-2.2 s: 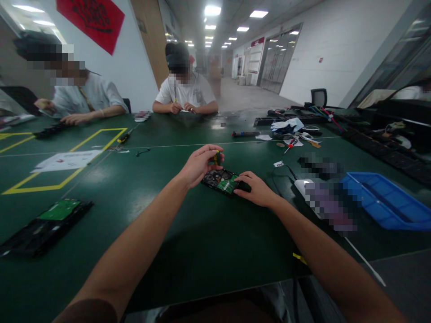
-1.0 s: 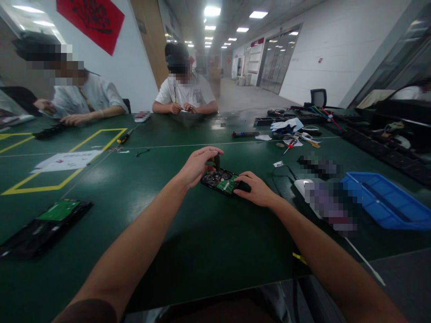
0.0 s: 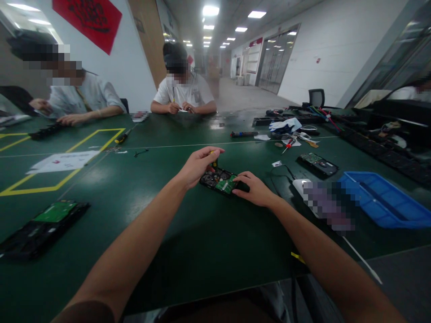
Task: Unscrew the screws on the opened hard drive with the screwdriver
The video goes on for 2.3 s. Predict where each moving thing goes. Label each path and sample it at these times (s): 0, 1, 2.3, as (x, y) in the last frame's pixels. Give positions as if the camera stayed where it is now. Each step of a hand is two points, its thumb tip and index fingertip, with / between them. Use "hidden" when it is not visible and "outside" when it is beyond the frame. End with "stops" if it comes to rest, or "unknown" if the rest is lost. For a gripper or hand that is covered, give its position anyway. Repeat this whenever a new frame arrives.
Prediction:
right hand: (235, 191)/(233, 182) (235, 189)/(232, 181) (329, 188)/(332, 183)

